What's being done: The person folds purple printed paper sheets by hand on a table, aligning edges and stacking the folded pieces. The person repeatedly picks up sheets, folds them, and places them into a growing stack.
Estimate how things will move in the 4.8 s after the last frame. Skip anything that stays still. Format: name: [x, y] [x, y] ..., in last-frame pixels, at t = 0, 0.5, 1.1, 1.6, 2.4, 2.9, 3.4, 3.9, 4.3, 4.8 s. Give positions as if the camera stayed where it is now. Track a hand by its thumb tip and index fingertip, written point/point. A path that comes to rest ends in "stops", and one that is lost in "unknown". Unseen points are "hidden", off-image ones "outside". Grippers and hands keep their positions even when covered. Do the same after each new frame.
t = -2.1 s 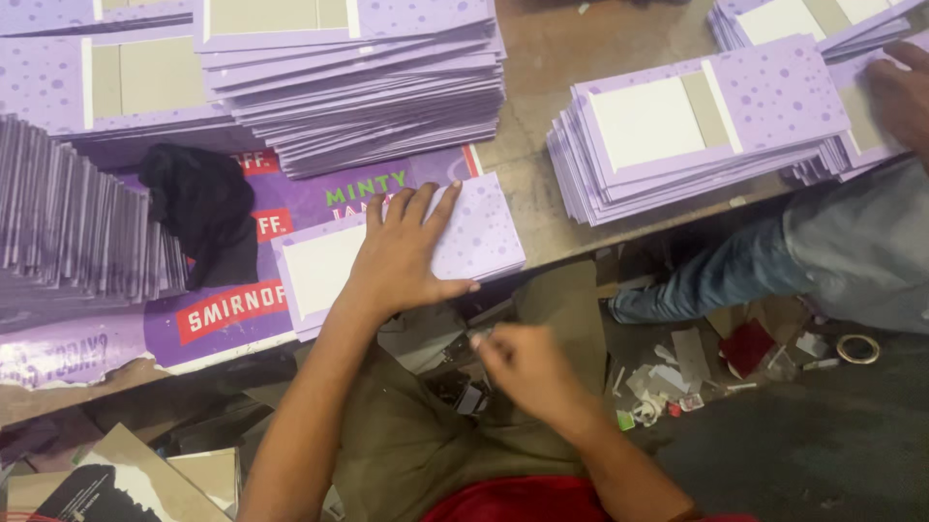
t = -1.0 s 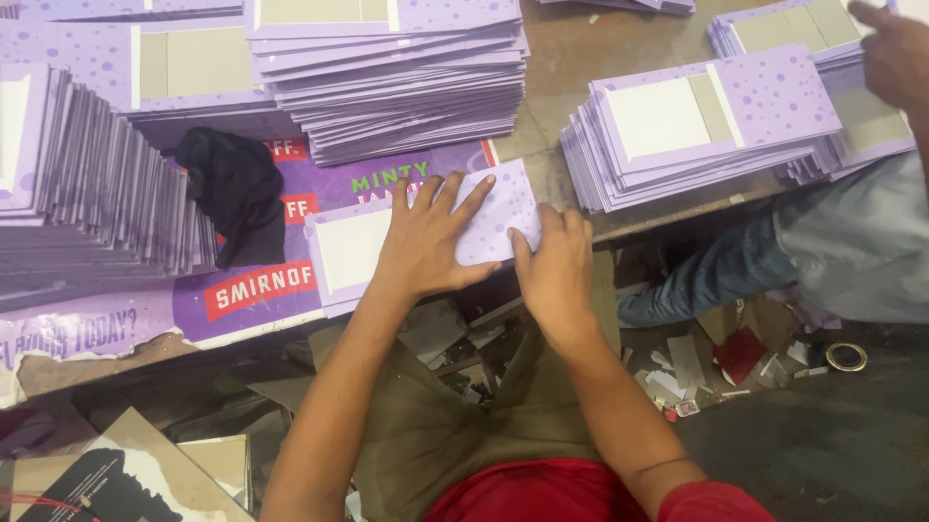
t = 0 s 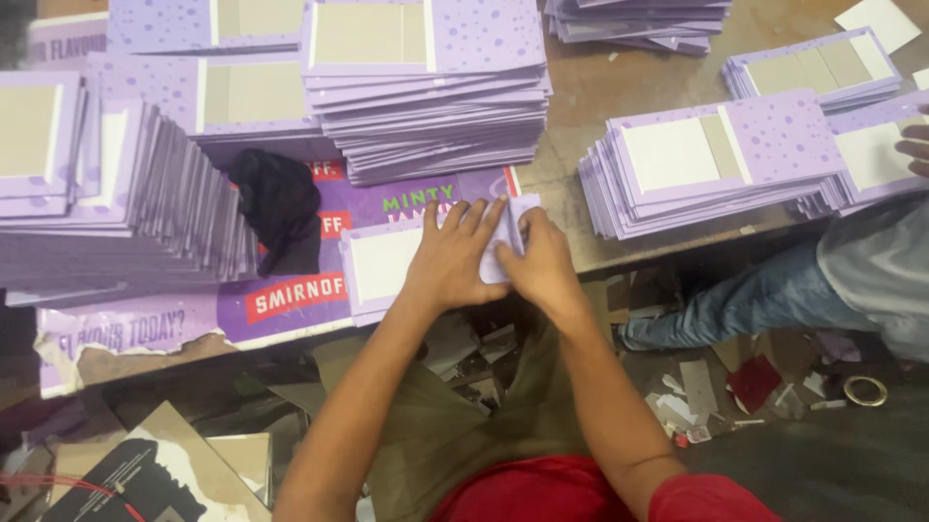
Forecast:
purple dotted sheet with white panel: [438, 258] [443, 258] [435, 253] [455, 253] [426, 244] [450, 246] [449, 249] [433, 245] [416, 251] [462, 253]
left hand: [506, 285]/[496, 195] [504, 284]/[485, 207] [438, 228]/[419, 200] [464, 219]/[422, 199] [424, 212]/[402, 192] [460, 219]/[425, 203] [486, 281]/[485, 247] [489, 267]/[449, 221] [466, 271]/[447, 231] [459, 274]/[462, 254]
right hand: [502, 242]/[523, 228] [524, 251]/[523, 221] [452, 279]/[462, 232] [522, 250]/[525, 228] [445, 288]/[449, 250] [520, 246]/[519, 226] [522, 230]/[523, 210] [515, 234]/[508, 203] [432, 284]/[424, 253] [567, 244]/[576, 216]

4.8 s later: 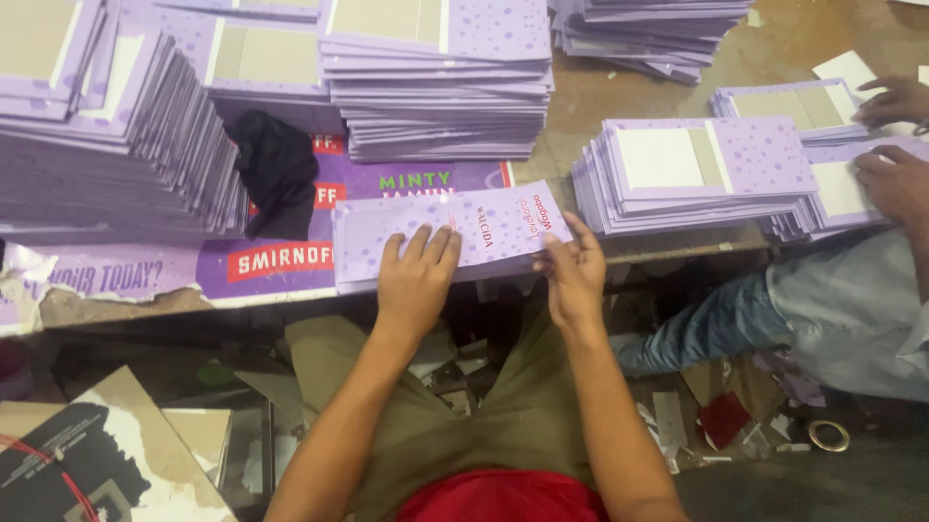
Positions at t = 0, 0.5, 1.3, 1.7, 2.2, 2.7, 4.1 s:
purple dotted sheet with white panel: [451, 235] [464, 46] [440, 2] [453, 1] [438, 3] stops
purple dotted sheet with grey panel: [466, 216] [466, 216] [466, 216] [466, 216] [452, 209] [445, 206] [422, 210]
left hand: [446, 254]/[451, 234] [433, 44]/outside [412, 0]/outside [426, 8]/outside [473, 283]/[471, 192] [476, 268]/[482, 201] [429, 232]/[411, 186]
right hand: [553, 240]/[564, 216] [493, 317]/[495, 313] [489, 312]/[483, 315] [494, 311]/[489, 315] [546, 278]/[557, 273] [512, 234]/[537, 229] [453, 231]/[462, 213]

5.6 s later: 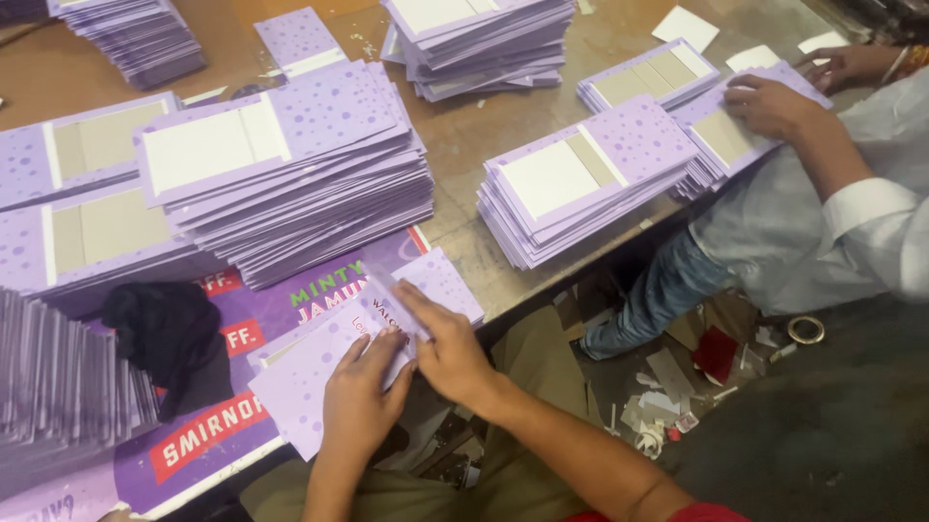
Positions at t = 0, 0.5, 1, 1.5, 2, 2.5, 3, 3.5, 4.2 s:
purple dotted sheet with grey panel: [345, 362] [366, 339] [404, 338] [385, 340] [372, 339] [378, 313] [379, 339] [365, 332] [237, 158]
left hand: [408, 365]/[395, 339] [399, 358]/[393, 338] [318, 450]/[328, 391] [290, 362]/[288, 375] [292, 362]/[292, 369] [260, 401]/[249, 404] [294, 414]/[296, 411] [300, 412]/[307, 407] [74, 200]/[71, 189]
right hand: [423, 333]/[397, 283] [437, 300]/[427, 280] [476, 291]/[463, 274] [438, 345]/[430, 295] [434, 260]/[420, 228] [556, 286]/[543, 244] [399, 344]/[396, 288] [421, 265]/[407, 234] [470, 378]/[477, 374]

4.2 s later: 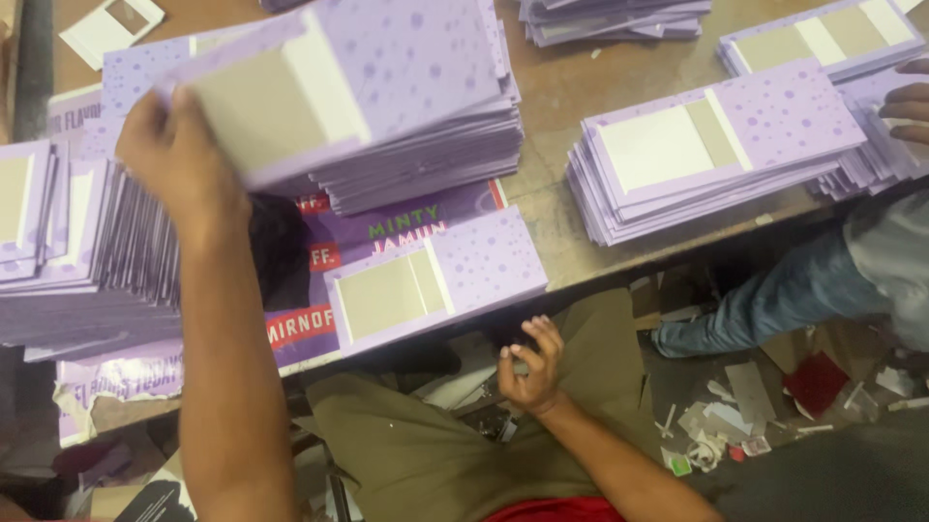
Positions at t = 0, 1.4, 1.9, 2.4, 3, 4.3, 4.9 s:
purple dotted sheet with grey panel: [331, 84] [182, 155] stops
purple dotted sheet with grey panel: [437, 280] [427, 278] [417, 283] [420, 282] [421, 282] [431, 283] [433, 281]
left hand: [191, 100]/[191, 90] [473, 317]/[452, 240] [476, 317]/[456, 242] [468, 274]/[429, 228] [427, 274]/[412, 238] [452, 252]/[411, 236] [445, 234]/[408, 224]
right hand: [508, 348]/[515, 345] [505, 279]/[536, 235] [489, 267]/[503, 239] [502, 260]/[495, 222] [453, 290]/[453, 247] [515, 267]/[507, 254] [519, 268]/[513, 255]

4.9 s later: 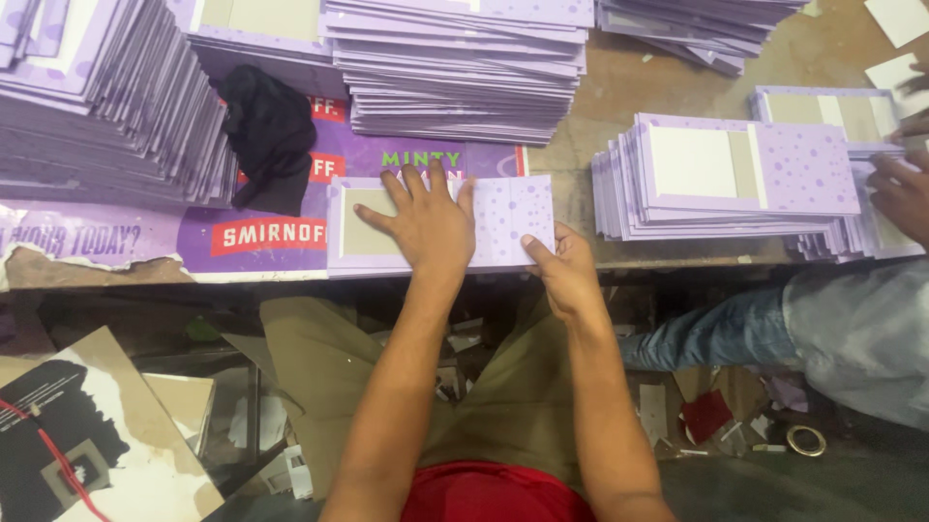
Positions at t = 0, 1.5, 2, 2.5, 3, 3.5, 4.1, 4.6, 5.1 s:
purple dotted sheet with grey panel: [441, 222] [429, 227] [427, 224] stops
left hand: [467, 179]/[432, 158] [420, 211]/[413, 177] [420, 207]/[409, 174] [440, 216]/[404, 175] [449, 232]/[405, 175] [441, 254]/[404, 175] [444, 247]/[407, 176] [442, 241]/[408, 179] [441, 232]/[411, 178]
right hand: [526, 237]/[523, 223] [449, 228]/[503, 185] [451, 253]/[484, 205] [452, 230]/[510, 164] [442, 192]/[497, 156] [442, 217]/[488, 159] [445, 226]/[484, 156] [470, 214]/[505, 131] [485, 198]/[485, 160]

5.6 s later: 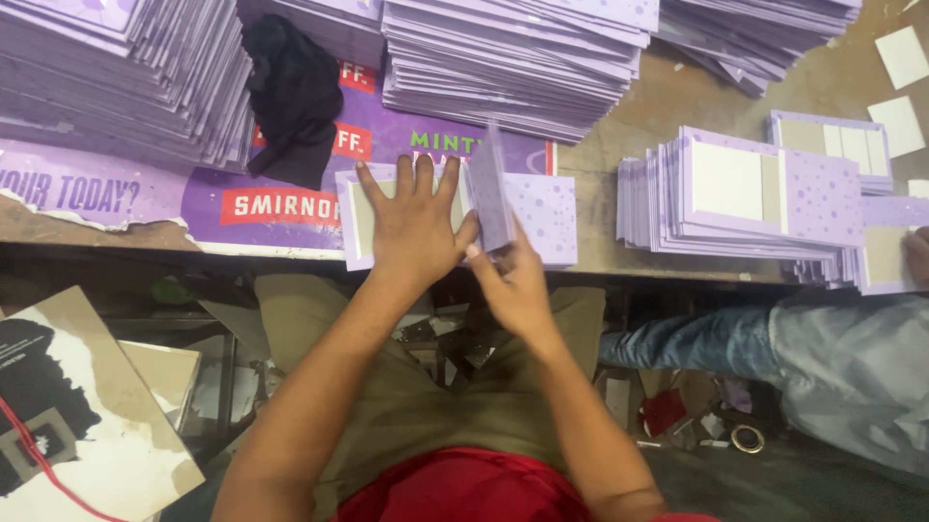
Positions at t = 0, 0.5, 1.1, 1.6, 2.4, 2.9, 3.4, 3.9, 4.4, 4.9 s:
purple dotted sheet with grey panel: [443, 215] [464, 210] [463, 214] [468, 212] [478, 211] [471, 213] [451, 221] stops
left hand: [474, 217]/[448, 157] [489, 234]/[457, 159] [480, 237]/[459, 161] [468, 215]/[464, 162] [431, 188]/[418, 175] [398, 194]/[389, 172] [488, 263]/[471, 211] [488, 263]/[466, 217] [488, 264]/[467, 218] [483, 275]/[436, 208]
right hand: [472, 254]/[493, 206] [572, 238]/[625, 219] [482, 183]/[494, 186] [488, 185]/[500, 192] [475, 182]/[489, 186] [481, 180]/[491, 180] [481, 187]/[490, 185] [480, 186]/[496, 189] [479, 181]/[496, 192] [480, 237]/[493, 238]

